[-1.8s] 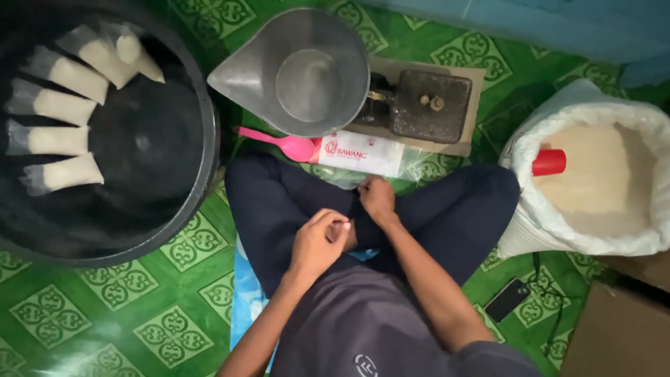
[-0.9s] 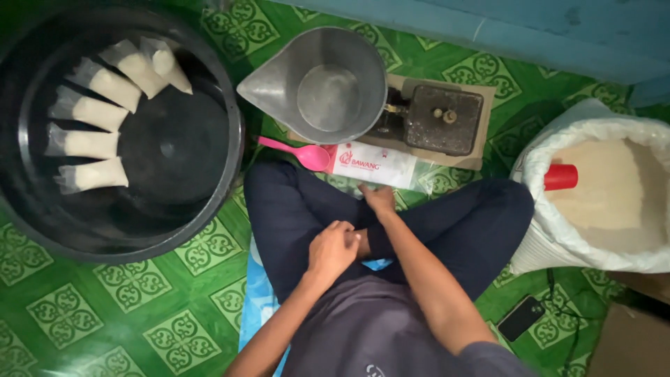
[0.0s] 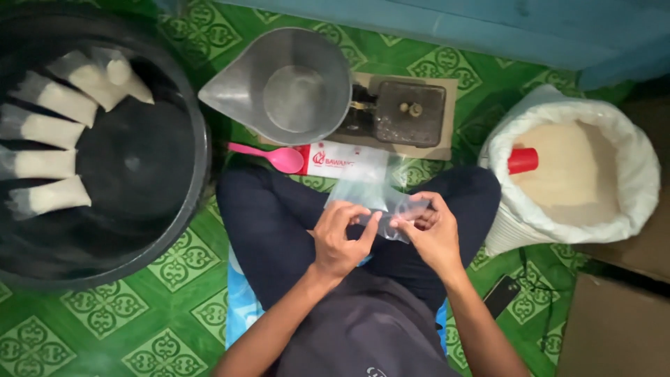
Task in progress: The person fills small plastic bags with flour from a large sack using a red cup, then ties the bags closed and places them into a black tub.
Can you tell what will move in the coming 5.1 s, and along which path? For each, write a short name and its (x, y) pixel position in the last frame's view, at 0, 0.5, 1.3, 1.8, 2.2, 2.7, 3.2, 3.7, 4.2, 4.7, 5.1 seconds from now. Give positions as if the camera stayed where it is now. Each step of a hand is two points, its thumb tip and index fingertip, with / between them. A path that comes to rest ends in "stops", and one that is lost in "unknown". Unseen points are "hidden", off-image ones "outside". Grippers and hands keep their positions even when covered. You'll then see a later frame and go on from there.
small clear plastic bag: (372, 205) (389, 223) (415, 184) (497, 185) (511, 177) (514, 166) (525, 159) (545, 160) (575, 159) (574, 151) (577, 151)
red plastic cup: (522, 160) (522, 160) (522, 160) (522, 160) (519, 156) (547, 133) (544, 149) (607, 173) (627, 167) (647, 157) (644, 156)
left hand: (379, 212)/(368, 211) (360, 208)/(367, 208) (420, 198)/(416, 180) (486, 181)/(495, 172) (504, 174)/(508, 162) (511, 164)/(515, 150) (527, 163)/(534, 149) (545, 159)/(547, 147) (579, 166)/(573, 152) (584, 157)/(578, 147) (587, 156)/(585, 147)
right hand: (391, 222)/(412, 198) (412, 233)/(420, 203) (434, 198)/(438, 190) (512, 180)/(509, 178) (500, 164)/(536, 156) (527, 138)/(568, 128) (538, 150)/(537, 151) (614, 178)/(621, 184) (609, 163)/(652, 173) (615, 151)/outside (609, 152)/outside

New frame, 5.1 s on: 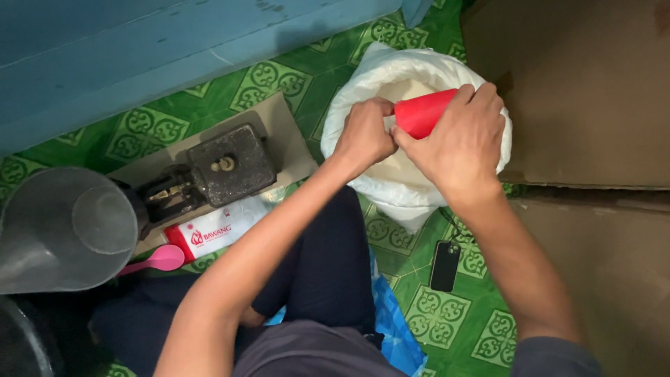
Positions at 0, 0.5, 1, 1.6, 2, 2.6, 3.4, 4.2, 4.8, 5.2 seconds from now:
small clear plastic bag: (389, 124) (380, 133) (374, 139) (385, 128) (395, 124) (386, 123) (381, 128) (392, 129) stops
red plastic cup: (426, 113) (430, 124) (395, 142) (438, 124) (436, 115) (420, 110) (404, 144) (444, 123) (431, 113) (425, 111)
left hand: (396, 126)/(397, 114) (373, 141)/(379, 116) (368, 146)/(374, 124) (382, 137)/(385, 111) (396, 134)/(397, 110) (394, 131)/(398, 117) (379, 141)/(384, 112) (393, 143)/(392, 111) (404, 140)/(400, 111) (402, 141)/(400, 113)
right hand: (392, 127)/(461, 105) (407, 142)/(435, 126) (373, 157)/(392, 150) (428, 130)/(458, 125) (408, 120)/(464, 111) (390, 120)/(450, 100) (395, 163)/(421, 132) (429, 130)/(463, 124) (400, 123)/(460, 107) (391, 126)/(454, 102)

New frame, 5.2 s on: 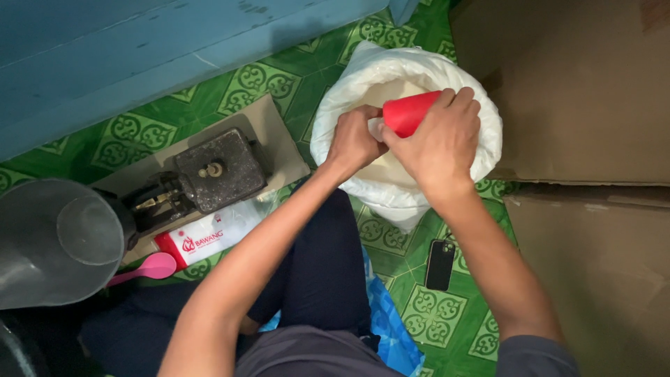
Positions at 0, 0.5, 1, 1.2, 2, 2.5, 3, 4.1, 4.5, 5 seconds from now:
small clear plastic bag: (376, 129) (377, 130) (378, 133) (383, 127) (394, 114) (371, 116) (74, 238) (98, 222) (90, 230) (90, 230)
red plastic cup: (412, 113) (419, 151) (399, 148) stops
left hand: (391, 143)/(388, 115) (377, 143)/(379, 113) (374, 140)/(379, 123) (367, 133)/(368, 123) (372, 112)/(378, 101) (348, 105)/(363, 92) (23, 230)/(62, 212) (82, 221)/(78, 200) (117, 240)/(109, 224) (266, 263)/(265, 253)
right hand: (379, 129)/(441, 103) (405, 157)/(441, 140) (395, 124)/(402, 122) (407, 124)/(405, 127) (410, 117)/(414, 119) (400, 110)/(409, 114) (113, 202)/(129, 205) (119, 209)/(139, 202) (257, 177)/(268, 172) (380, 155)/(420, 139)

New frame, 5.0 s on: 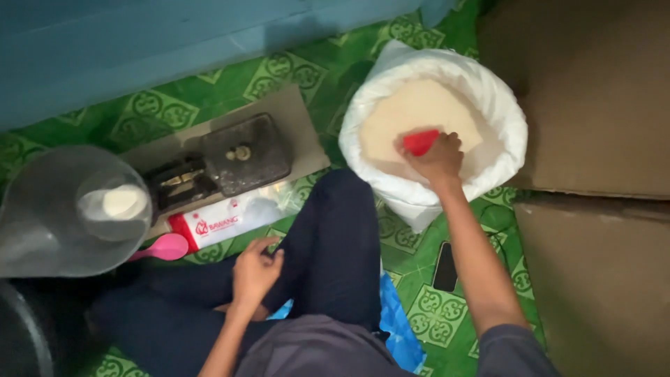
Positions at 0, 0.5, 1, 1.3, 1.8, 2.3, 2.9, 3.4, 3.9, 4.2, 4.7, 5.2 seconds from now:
small clear plastic bag: (115, 203) (115, 203) (115, 203) (115, 203) (115, 203) (115, 203) (108, 203) (97, 210) stops
red plastic cup: (421, 143) (405, 145) (401, 147) (421, 138) (428, 134) (274, 146) (96, 170) (81, 175) (77, 178) (74, 180) (75, 179) (83, 178)
left hand: (280, 252)/(278, 243) (271, 268)/(271, 257) (265, 270)/(266, 259) (263, 269)/(264, 260) (263, 270)/(264, 261) (205, 275)/(207, 263) (112, 219)/(105, 210) (111, 222)/(92, 220) (121, 232)/(75, 224) (123, 232)/(76, 224) stops
right hand: (400, 153)/(440, 140) (391, 146)/(388, 131) (396, 157)/(403, 143) (415, 152)/(422, 138) (443, 136)/(444, 138) (267, 145)/(271, 123) (106, 204)/(67, 143) (98, 212)/(44, 151) (99, 215)/(33, 154) (96, 215)/(27, 157) (92, 215)/(33, 154) (98, 214)/(49, 154)

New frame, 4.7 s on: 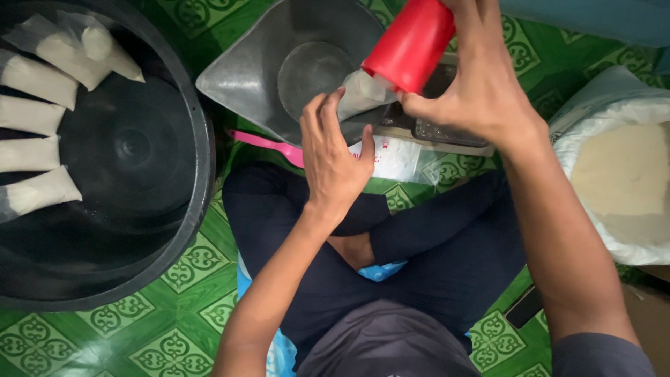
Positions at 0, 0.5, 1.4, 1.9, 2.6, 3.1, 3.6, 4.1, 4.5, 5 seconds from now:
right hand: (398, 93)/outside (402, 96)/(437, 2) (399, 96)/(439, 5) (394, 100)/(431, 4) (393, 96)/(436, 9) (410, 91)/(445, 6) (396, 97)/(439, 11) (399, 92)/(440, 2) (404, 92)/(446, 8) (393, 97)/(435, 13)

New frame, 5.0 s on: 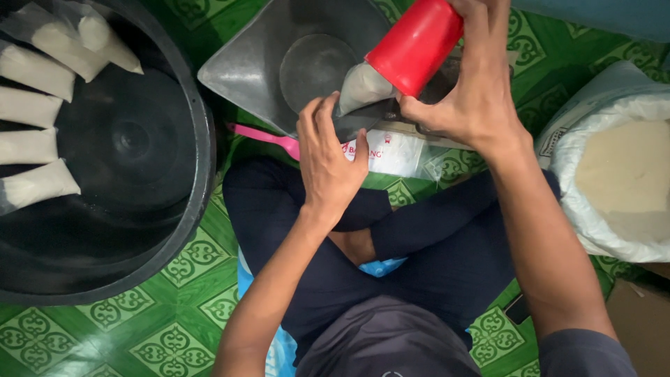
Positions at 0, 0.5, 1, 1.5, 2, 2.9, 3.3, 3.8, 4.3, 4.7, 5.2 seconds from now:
right hand: (399, 91)/(444, 3) (407, 84)/outside (395, 90)/(443, 3) (401, 87)/(449, 3) (413, 82)/(458, 2) (415, 84)/(459, 5) (417, 85)/(459, 4) (416, 84)/(459, 1) (415, 80)/(457, 0) (409, 82)/(457, 1) (414, 78)/outside

